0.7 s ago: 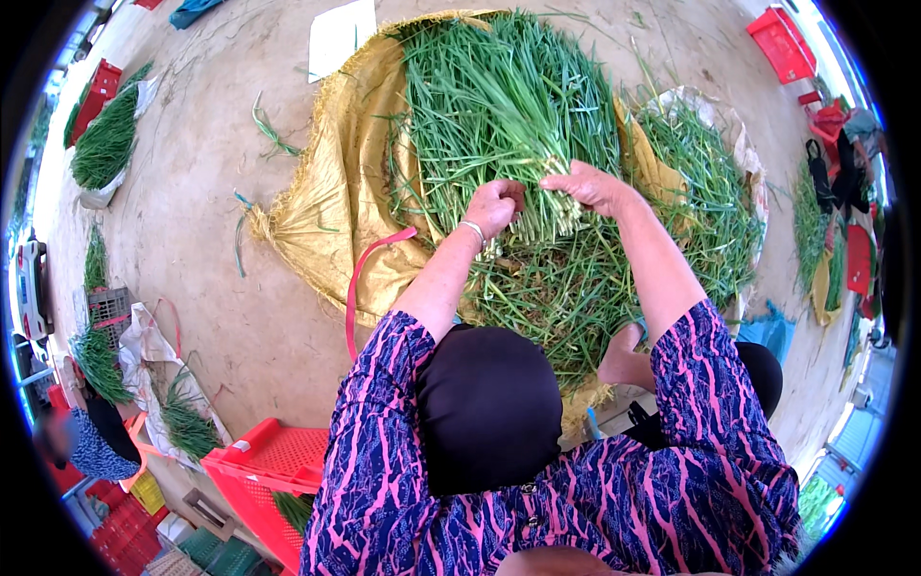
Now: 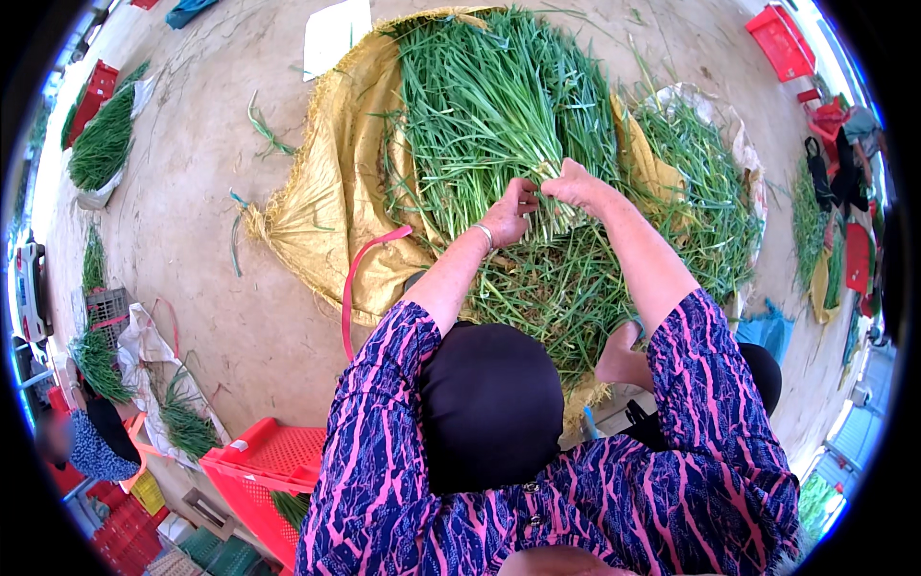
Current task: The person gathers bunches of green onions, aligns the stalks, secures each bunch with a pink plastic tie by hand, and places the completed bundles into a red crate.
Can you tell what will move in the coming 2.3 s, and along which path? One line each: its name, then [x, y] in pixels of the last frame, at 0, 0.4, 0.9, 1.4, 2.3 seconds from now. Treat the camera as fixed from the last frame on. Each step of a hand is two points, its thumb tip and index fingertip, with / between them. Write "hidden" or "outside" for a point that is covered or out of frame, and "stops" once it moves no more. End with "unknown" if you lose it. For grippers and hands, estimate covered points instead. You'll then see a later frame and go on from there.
bunch of green onions: [524, 140] [540, 119] [532, 141] [520, 140] [522, 137]
left hand: [518, 225]/[537, 192] [521, 223]/[536, 208] [486, 208]/[465, 208] [511, 207]/[505, 215] [519, 228]/[528, 216]
right hand: [541, 191]/[554, 179] [557, 178]/[564, 167] [522, 210]/[562, 182] [523, 212]/[560, 186] [519, 200]/[540, 190]

